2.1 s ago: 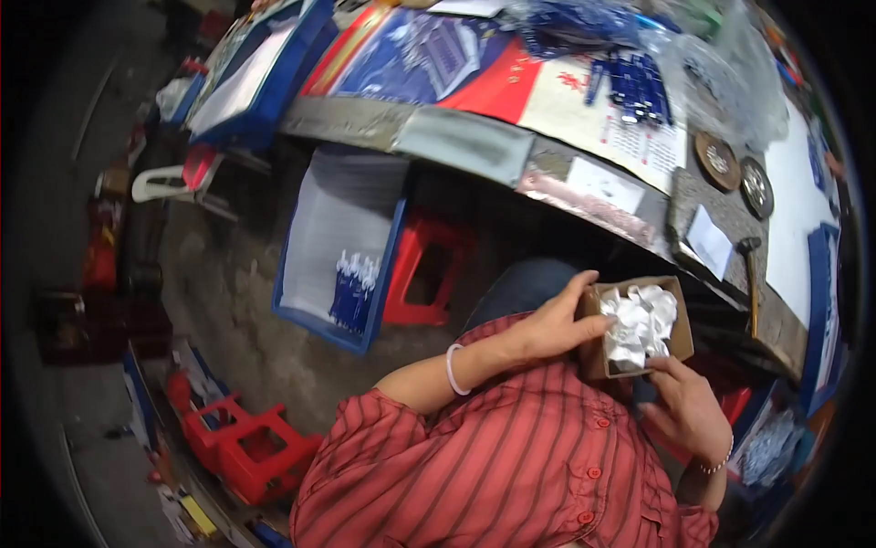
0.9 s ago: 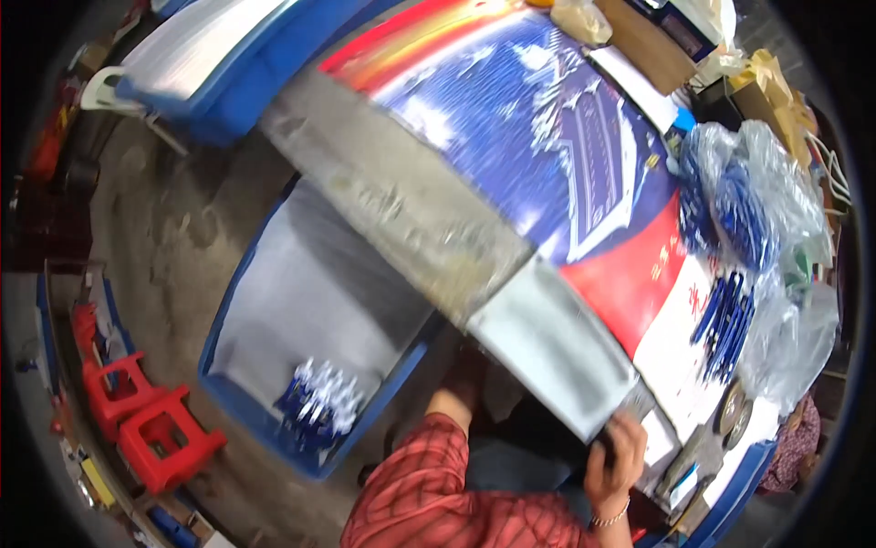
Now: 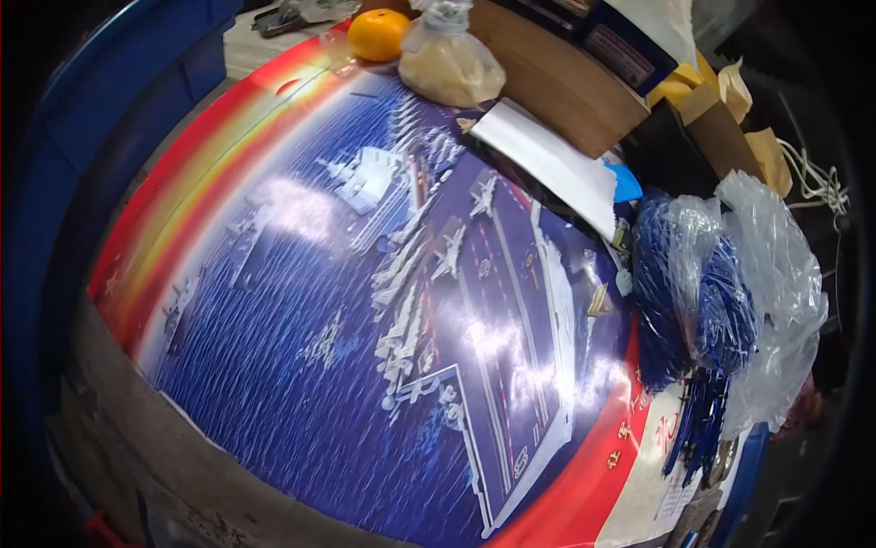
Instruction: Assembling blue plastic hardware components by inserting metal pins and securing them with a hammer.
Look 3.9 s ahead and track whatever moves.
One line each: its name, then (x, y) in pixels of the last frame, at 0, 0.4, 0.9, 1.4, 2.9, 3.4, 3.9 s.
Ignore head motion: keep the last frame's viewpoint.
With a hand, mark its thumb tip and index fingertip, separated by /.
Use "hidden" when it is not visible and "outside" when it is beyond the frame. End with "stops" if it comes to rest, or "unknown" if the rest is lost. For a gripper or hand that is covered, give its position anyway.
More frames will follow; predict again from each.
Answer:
left hand: (595, 226)/(596, 218) (506, 337)/(502, 324) (479, 467)/(467, 461) outside unknown

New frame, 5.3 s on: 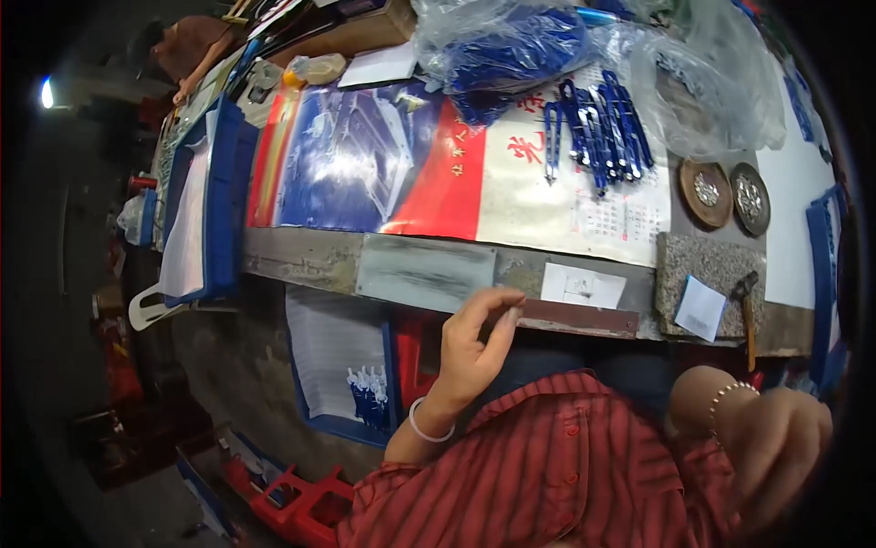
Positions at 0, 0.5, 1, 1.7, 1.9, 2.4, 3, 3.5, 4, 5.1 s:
blue U-shaped plastic component: (553, 137) (545, 129) (526, 158) (577, 307) (622, 318) (660, 350) (658, 366) (656, 361) (655, 372) (652, 340)
left hand: (510, 313)/(514, 295) (549, 153)/(529, 126) (530, 167)/(514, 157) (569, 317)/(569, 301) (613, 331)/(611, 315) (648, 356)/(651, 331) (652, 378)/(653, 357) (664, 360)/(663, 351) (660, 373)/(665, 376) (647, 346)/(645, 341)

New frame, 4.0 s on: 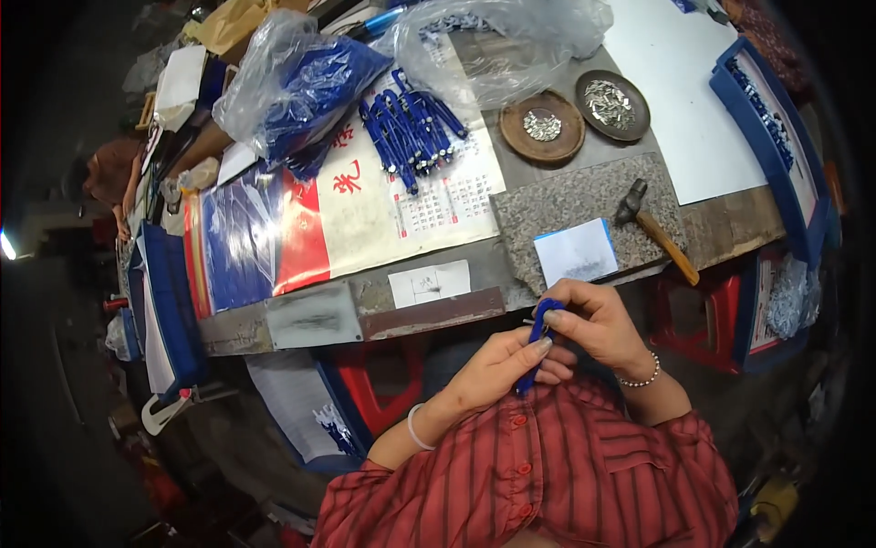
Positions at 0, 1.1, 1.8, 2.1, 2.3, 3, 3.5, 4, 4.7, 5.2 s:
blue U-shaped plastic component: (535, 342) (519, 312) (530, 312) (543, 313) (549, 314) (572, 323) (564, 331) (555, 334) (556, 330) (558, 325)
white paper pad with blue edge: (575, 253) (575, 253) (575, 253) (575, 253) (575, 253) (575, 253) (572, 252) (554, 262) stops
left hand: (543, 342)/(563, 340) (514, 319)/(515, 313) (527, 318)/(533, 311) (541, 317)/(545, 312) (547, 320)/(550, 318) (570, 328)/(574, 324) (563, 334)/(565, 327) (553, 334)/(557, 329) (554, 332)/(557, 331) (555, 325)/(561, 323)
right hand: (552, 317)/(547, 317) (525, 342)/(524, 333) (535, 336)/(534, 336) (548, 338)/(549, 341) (555, 337)/(552, 340) (571, 344)/(571, 343) (593, 309)/(596, 281) (592, 315)/(586, 295) (565, 352)/(572, 349) (566, 345)/(573, 344)

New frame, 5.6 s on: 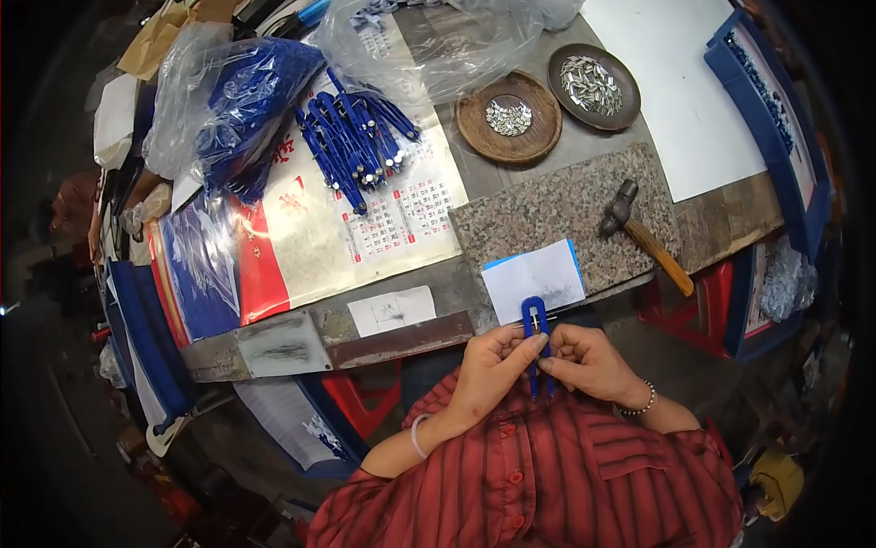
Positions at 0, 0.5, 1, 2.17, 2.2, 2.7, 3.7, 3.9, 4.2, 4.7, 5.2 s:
left hand: (538, 342)/(543, 341) (539, 345)/(544, 339) (540, 346)/(544, 344) (539, 343)/(544, 342) (539, 343)/(544, 341) (541, 340)/(546, 344) (547, 337)/(548, 346) (551, 331)/(551, 343) stops
right hand: (545, 364)/(556, 363) (552, 366)/(559, 355) (572, 330)/(567, 316) (542, 362)/(558, 370) (542, 362)/(558, 370) (572, 347)/(581, 334) (511, 100)/(518, 92) (512, 103)/(521, 93) (524, 94)/(522, 87) (505, 105)/(512, 94) (523, 103)/(533, 90)

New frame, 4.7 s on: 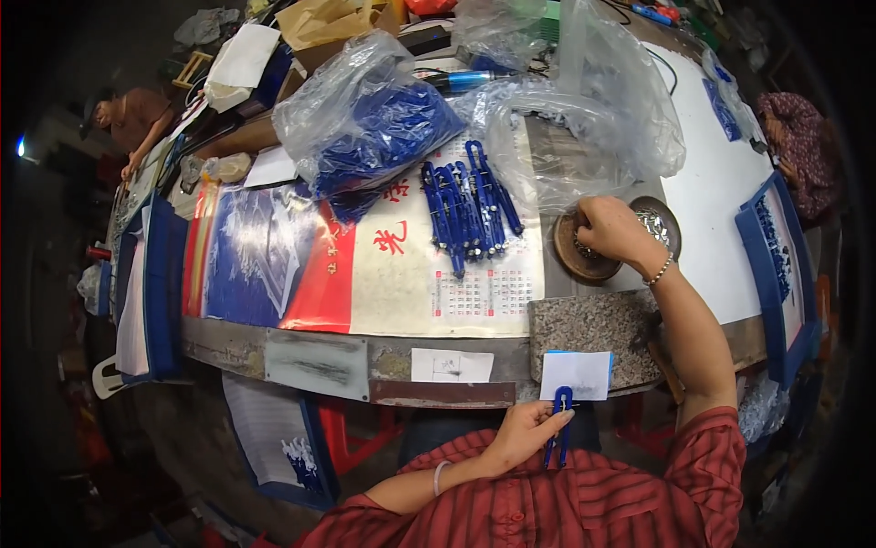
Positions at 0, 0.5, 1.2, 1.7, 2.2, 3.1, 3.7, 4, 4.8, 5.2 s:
small metal piece: hidden (604, 234) (630, 322) (619, 334) (613, 354) (565, 397) (563, 397) (565, 396) (564, 395) hidden
right hand: (586, 228)/(592, 221) (609, 236)/(619, 228) (635, 322)/(622, 317) (624, 334)/(620, 329) (618, 351)/(617, 345) (577, 400)/(578, 388) (574, 399)/(574, 386) (577, 398)/(578, 386) (577, 400)/(577, 385) (663, 378)/(669, 344)

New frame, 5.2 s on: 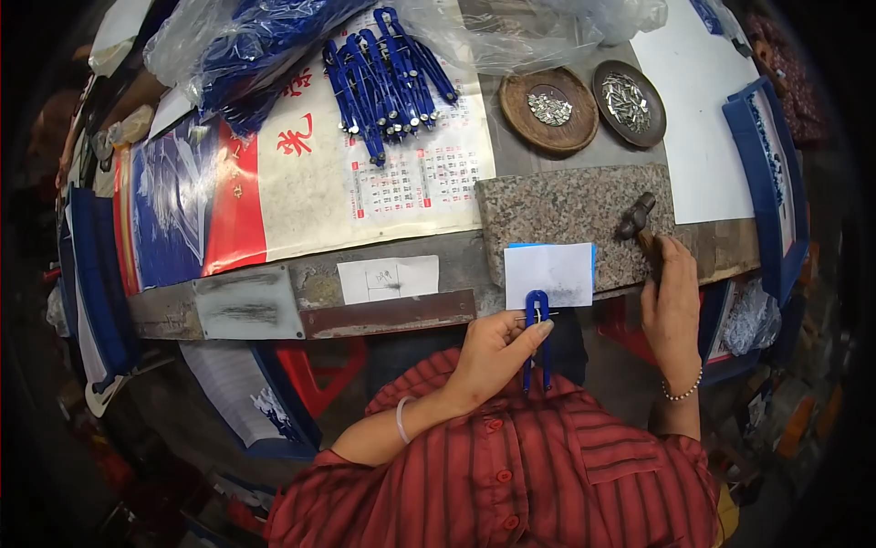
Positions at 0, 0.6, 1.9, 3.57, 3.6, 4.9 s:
blue U-shaped plastic component: (538, 337) (537, 333) (538, 334) (510, 314) (510, 313) (433, 310)
wooden-handled hammer: (649, 245) (600, 335) (588, 319) (650, 266) stops
left hand: (544, 328)/(538, 341) (546, 321)/(539, 334) (544, 327)/(540, 337) (514, 336)/(517, 313) (513, 335)/(516, 313) (429, 304)/(453, 297)
right hand: (658, 280)/(664, 238) (598, 352)/(601, 307) (590, 340)/(591, 294) (523, 357)/(525, 335) (523, 357)/(524, 335) unknown

